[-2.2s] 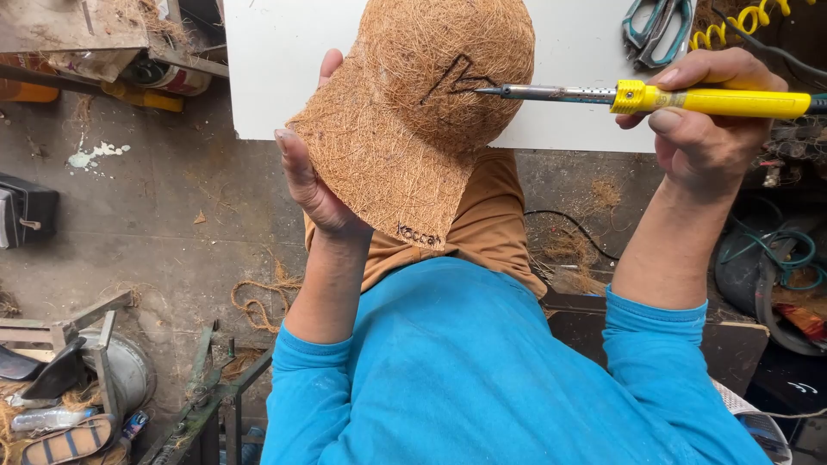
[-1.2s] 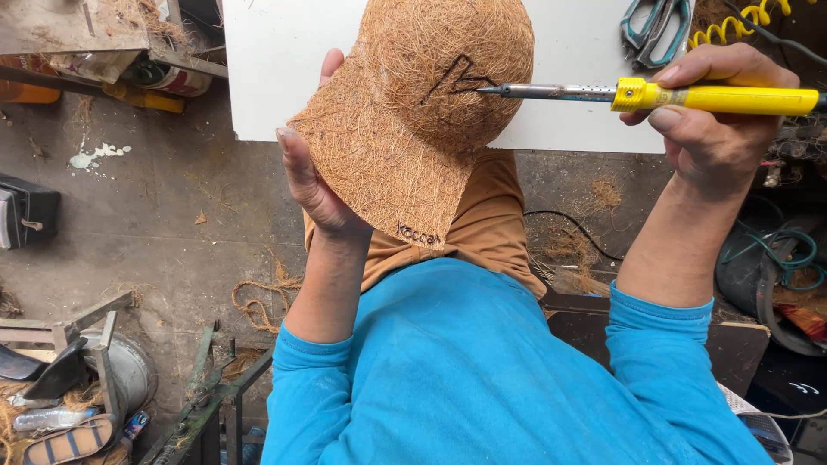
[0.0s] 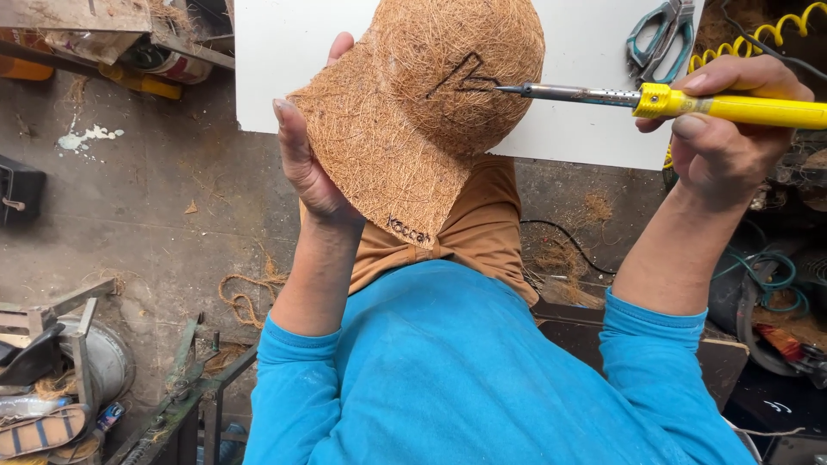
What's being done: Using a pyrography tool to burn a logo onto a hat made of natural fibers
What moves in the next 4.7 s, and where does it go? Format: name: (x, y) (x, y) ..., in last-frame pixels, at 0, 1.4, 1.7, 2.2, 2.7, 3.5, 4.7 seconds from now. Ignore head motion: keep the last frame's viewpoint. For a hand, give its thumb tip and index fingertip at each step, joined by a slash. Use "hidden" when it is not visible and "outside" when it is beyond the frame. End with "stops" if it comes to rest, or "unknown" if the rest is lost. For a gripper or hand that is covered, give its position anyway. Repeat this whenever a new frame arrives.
yellow-handled soldering iron: (675, 103) (663, 103) (663, 103) (671, 103) (669, 104) (660, 105) (657, 108)
left hand: (284, 115)/(344, 44) (287, 116)/(345, 46) (285, 113)/(345, 46) (279, 110)/(341, 43) (258, 98)/(332, 35) stops
right hand: (687, 116)/(705, 81) (670, 117)/(691, 78) (670, 117)/(691, 78) (678, 116)/(697, 79) (678, 115)/(699, 81) (666, 120)/(689, 82) (662, 122)/(683, 85)

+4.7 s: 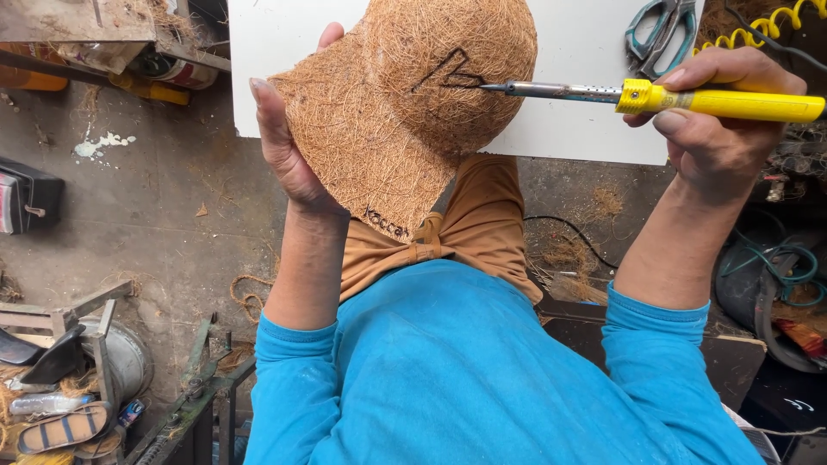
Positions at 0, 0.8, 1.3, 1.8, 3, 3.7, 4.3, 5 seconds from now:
brown coconut fiber cap: (403, 110) (402, 109) (404, 108) (401, 85) (456, 64) stops
yellow-handled soldering iron: (660, 99) (661, 100) (660, 101) (702, 90) (656, 120) (606, 111) (599, 109) (595, 105)
left hand: (257, 96)/(330, 36) (257, 96)/(329, 35) (260, 96)/(330, 35) (260, 116)/(314, 44) (425, 167)/(443, 140) (410, 166)/(424, 128) (403, 162)/(418, 126) (401, 162)/(414, 122)
right hand: (666, 114)/(687, 76) (665, 112)/(688, 76) (661, 112)/(683, 80) (728, 101)/(743, 73) (672, 140)/(689, 104) (611, 132)/(633, 101) (599, 130)/(622, 99) (595, 128)/(618, 96)

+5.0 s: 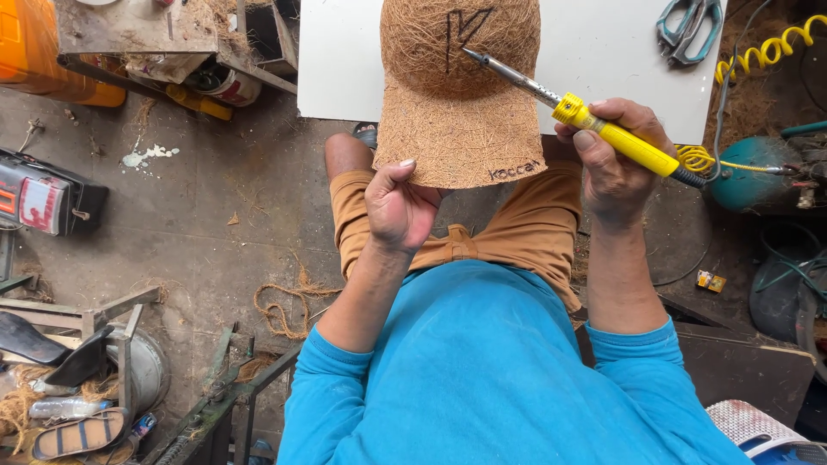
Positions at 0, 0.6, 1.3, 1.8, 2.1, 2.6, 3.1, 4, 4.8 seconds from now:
left hand: (407, 168)/(420, 133) (405, 169)/(417, 133) (403, 167)/(414, 132) (402, 167)/(414, 131) (401, 167)/(414, 130) (402, 167)/(413, 132) (400, 164)/(410, 131) (397, 163)/(410, 132) (394, 163)/(404, 127)
right hand: (582, 136)/(602, 107) (583, 132)/(597, 109) (581, 134)/(596, 109) (585, 138)/(601, 114) (584, 134)/(599, 110) (578, 134)/(594, 111) (574, 137)/(588, 114) stops

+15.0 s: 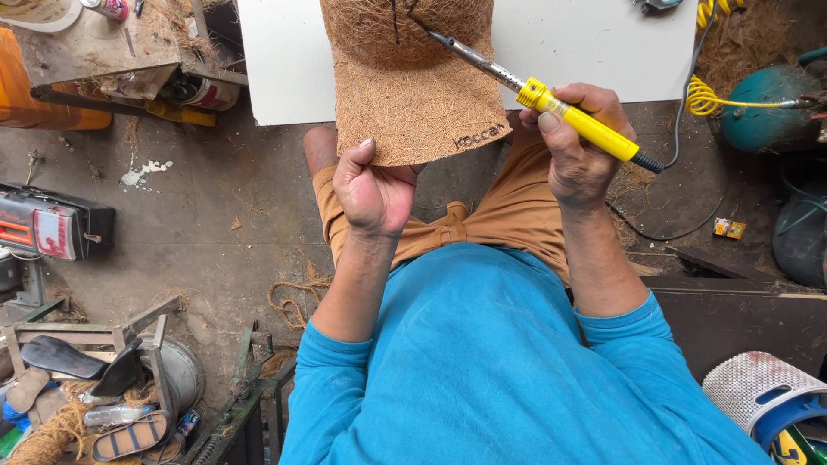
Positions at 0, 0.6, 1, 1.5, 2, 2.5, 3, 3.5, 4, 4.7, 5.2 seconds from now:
brown coconut fiber cap: (413, 56) (413, 55) (413, 56) (413, 54) (412, 54) (414, 55) (413, 54) (415, 55) (415, 56) (417, 57) (409, 73)
yellow-handled soldering iron: (543, 99) (542, 100) (543, 100) (544, 101) (544, 99) (544, 101) (547, 101) (548, 102) (551, 103) (593, 107) (596, 86)
left hand: (368, 149)/(376, 109) (368, 148)/(376, 110) (368, 146)/(376, 108) (367, 146)/(376, 108) (367, 147)/(375, 107) (368, 147)/(376, 107) (367, 146)/(376, 106) (369, 146)/(378, 106) (371, 146)/(380, 109) (372, 152)/(380, 112) (351, 171)/(354, 116)
right hand: (546, 117)/(560, 92) (545, 116)/(560, 94) (547, 115)/(562, 93) (547, 115)/(562, 93) (549, 115)/(562, 92) (547, 116)/(562, 94) (552, 116)/(564, 96) (553, 115)/(566, 95) (556, 117)/(569, 97) (605, 127)/(623, 93) (606, 105)/(619, 68)

